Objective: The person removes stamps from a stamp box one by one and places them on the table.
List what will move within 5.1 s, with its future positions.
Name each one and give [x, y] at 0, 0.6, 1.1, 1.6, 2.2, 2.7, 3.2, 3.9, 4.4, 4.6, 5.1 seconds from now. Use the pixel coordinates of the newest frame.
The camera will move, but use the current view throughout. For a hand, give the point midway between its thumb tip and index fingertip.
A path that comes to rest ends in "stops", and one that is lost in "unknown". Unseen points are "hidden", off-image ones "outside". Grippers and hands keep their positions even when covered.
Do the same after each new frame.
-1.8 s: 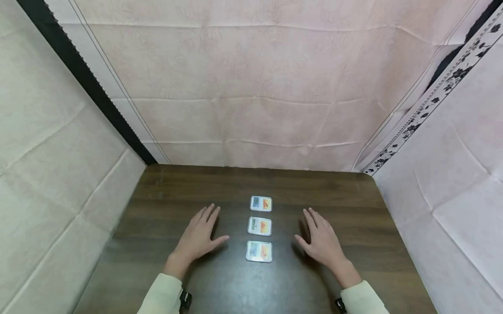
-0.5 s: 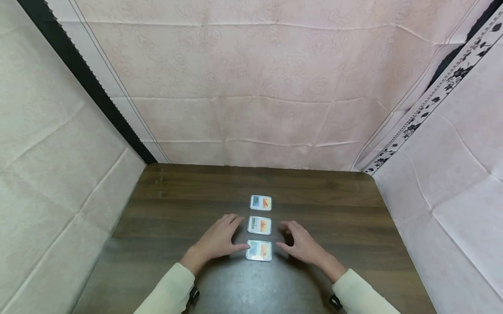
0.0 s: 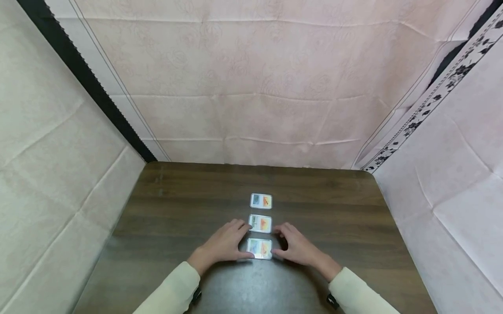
right hand: [270, 241] [265, 249] stops

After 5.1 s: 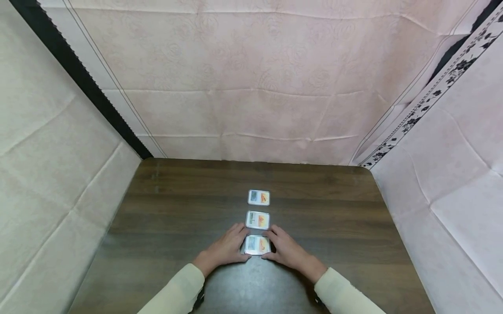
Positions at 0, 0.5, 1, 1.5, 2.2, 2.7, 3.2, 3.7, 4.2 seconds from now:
clear plastic box lid: [257, 245] [257, 244] [258, 244] [257, 244] [258, 244] [259, 244] [259, 243] [261, 242] [267, 240]

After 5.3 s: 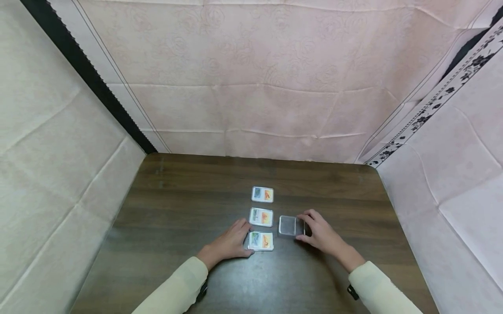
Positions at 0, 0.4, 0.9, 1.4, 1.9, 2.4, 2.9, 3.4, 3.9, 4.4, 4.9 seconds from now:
clear plastic box lid: [292, 226] [299, 223] [308, 219] [318, 217] [325, 218] [328, 219] [324, 232] [326, 239] stops
right hand: [295, 228] [302, 225] [311, 221] [320, 219] [327, 219] [330, 220] [326, 232] [329, 242] [329, 241] [316, 236] [294, 235]

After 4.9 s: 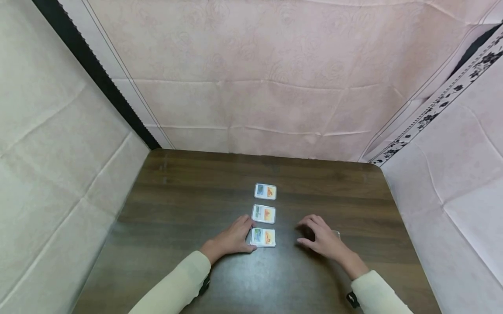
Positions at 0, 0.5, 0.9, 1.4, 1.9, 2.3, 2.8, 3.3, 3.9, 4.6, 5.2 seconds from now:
orange postage stamp: [268, 238] [268, 238] [268, 238] [268, 238] [269, 238] [269, 237] [269, 238] [269, 237] [275, 232] [296, 233] [306, 237]
right hand: [296, 233] [278, 234] [270, 236] [270, 237] [270, 237] [270, 237] [271, 236] [271, 234] [277, 229] [297, 228] [306, 232]

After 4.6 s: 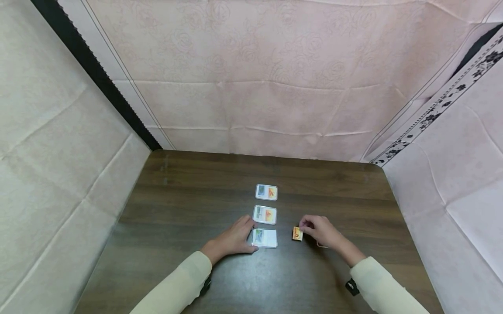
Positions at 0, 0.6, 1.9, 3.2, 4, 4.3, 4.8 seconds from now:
orange postage stamp: [297, 234] [307, 238] stops
right hand: [298, 229] [308, 233] [298, 231] [260, 238] stops

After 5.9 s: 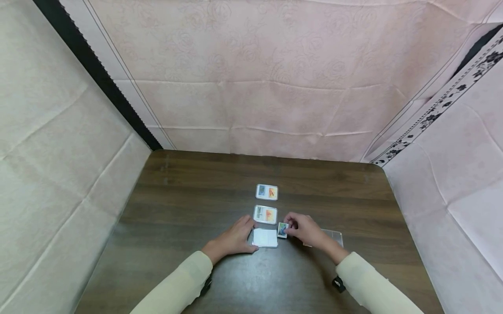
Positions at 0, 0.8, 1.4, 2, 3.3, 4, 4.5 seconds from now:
blue-green postage stamp: [283, 230] [293, 235] [292, 238] stops
left hand: [256, 238] [256, 238] [256, 238] [256, 239] [254, 215] [257, 213] [257, 213]
right hand: [282, 229] [292, 234] [291, 235] [289, 231] [273, 216] stops

